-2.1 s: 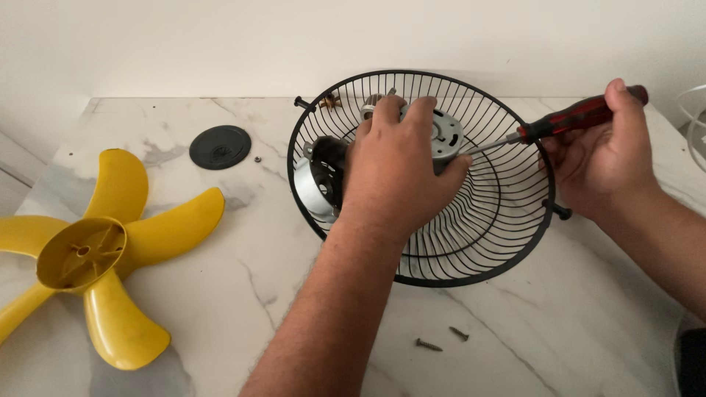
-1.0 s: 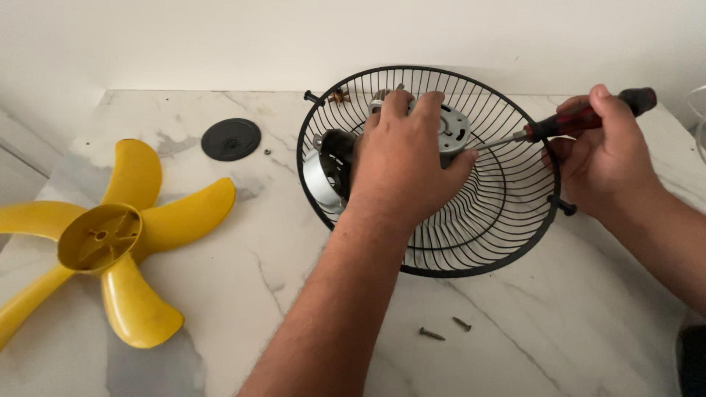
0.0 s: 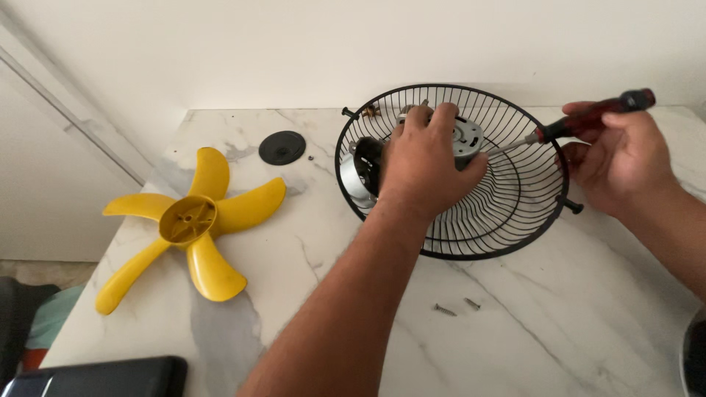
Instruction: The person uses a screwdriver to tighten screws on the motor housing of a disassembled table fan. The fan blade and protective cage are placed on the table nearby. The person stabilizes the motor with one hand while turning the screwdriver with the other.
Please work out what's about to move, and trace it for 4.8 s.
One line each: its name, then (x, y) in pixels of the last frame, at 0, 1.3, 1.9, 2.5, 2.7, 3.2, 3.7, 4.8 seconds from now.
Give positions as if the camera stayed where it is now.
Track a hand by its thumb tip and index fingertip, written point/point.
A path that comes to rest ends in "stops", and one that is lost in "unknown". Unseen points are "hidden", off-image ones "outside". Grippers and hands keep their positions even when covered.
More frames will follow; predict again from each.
right hand: (606, 119)/(569, 116) (590, 108)/(586, 118) (596, 107)/(585, 117) (606, 118)/(602, 116) (601, 112)/(595, 118) (600, 105)/(594, 118) (612, 109)/(597, 132) (624, 108)/(601, 115)

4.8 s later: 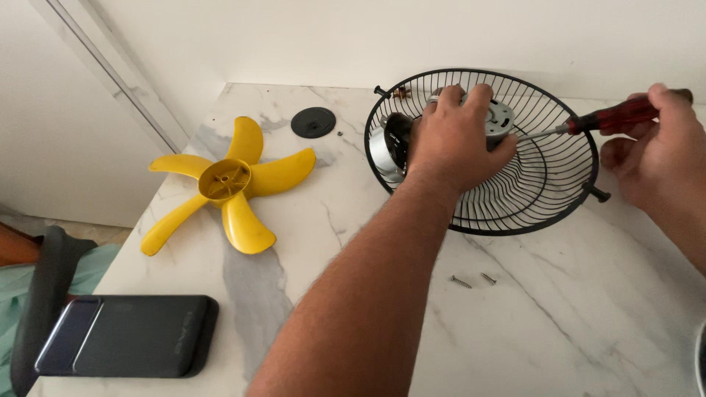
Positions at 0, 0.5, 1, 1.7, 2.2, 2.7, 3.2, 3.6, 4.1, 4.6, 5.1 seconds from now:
left hand: (511, 143)/(483, 95) (510, 142)/(483, 92) (509, 142)/(482, 93) (510, 142)/(482, 95) (508, 143)/(481, 98) (509, 143)/(481, 96) (509, 142)/(481, 93) (509, 144)/(481, 97) (515, 157)/(486, 109) (505, 180)/(493, 100) (493, 195)/(493, 108)
right hand: (663, 99)/(637, 106) (655, 103)/(629, 119) (645, 115)/(629, 102) (648, 96)/(628, 109) (648, 97)/(628, 110) (648, 112)/(629, 105) (649, 107)/(630, 106) (639, 97)/(628, 110) (644, 105)/(625, 106) (650, 96)/(626, 118) (641, 119)/(625, 123)

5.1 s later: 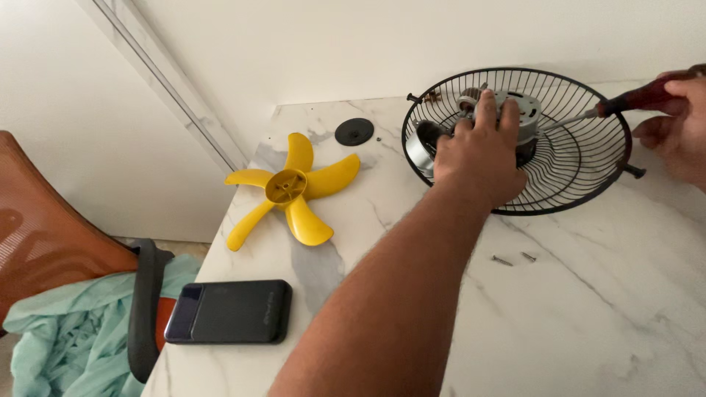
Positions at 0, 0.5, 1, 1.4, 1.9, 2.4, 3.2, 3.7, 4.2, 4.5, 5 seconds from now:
left hand: (517, 180)/(507, 100) (518, 181)/(506, 100) (520, 178)/(506, 98) (519, 180)/(504, 100) (519, 179)/(502, 98) (519, 179)/(505, 99) (516, 165)/(499, 102) stops
right hand: (668, 90)/(653, 96) (667, 85)/(639, 106) (673, 70)/(647, 93) (677, 82)/(643, 90) (676, 68)/(652, 76) (665, 67)/(651, 81) (634, 86)/(624, 99) (632, 99)/(623, 111) (636, 110)/(628, 121) (630, 119)/(623, 126) unknown

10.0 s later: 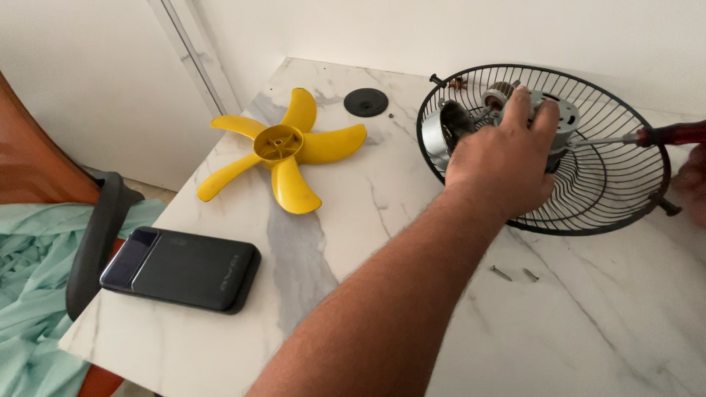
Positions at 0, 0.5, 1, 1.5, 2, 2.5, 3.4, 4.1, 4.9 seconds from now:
left hand: (546, 181)/(544, 100) (546, 182)/(545, 100) (548, 179)/(547, 101) (547, 180)/(546, 100) (547, 180)/(546, 100) (545, 180)/(540, 99) (549, 181)/(540, 99) (547, 177)/(532, 96) (546, 176)/(529, 95)

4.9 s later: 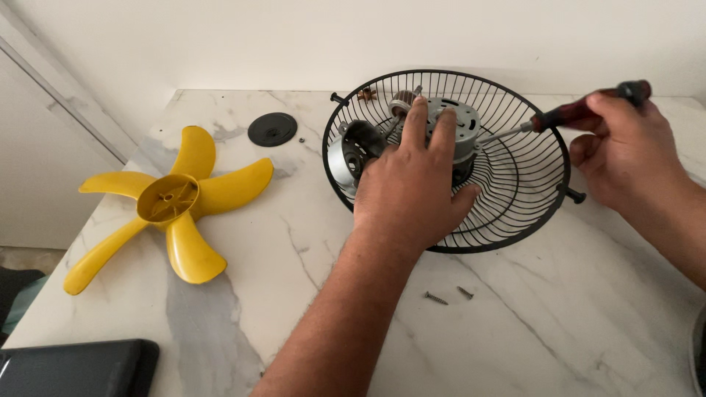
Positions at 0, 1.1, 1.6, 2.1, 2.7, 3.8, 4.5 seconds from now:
right hand: (600, 100)/(590, 108) (598, 97)/(594, 108) (618, 87)/(607, 107) (617, 93)/(603, 105) (615, 102)/(595, 115) (613, 100)/(594, 107) (609, 101)/(589, 127)

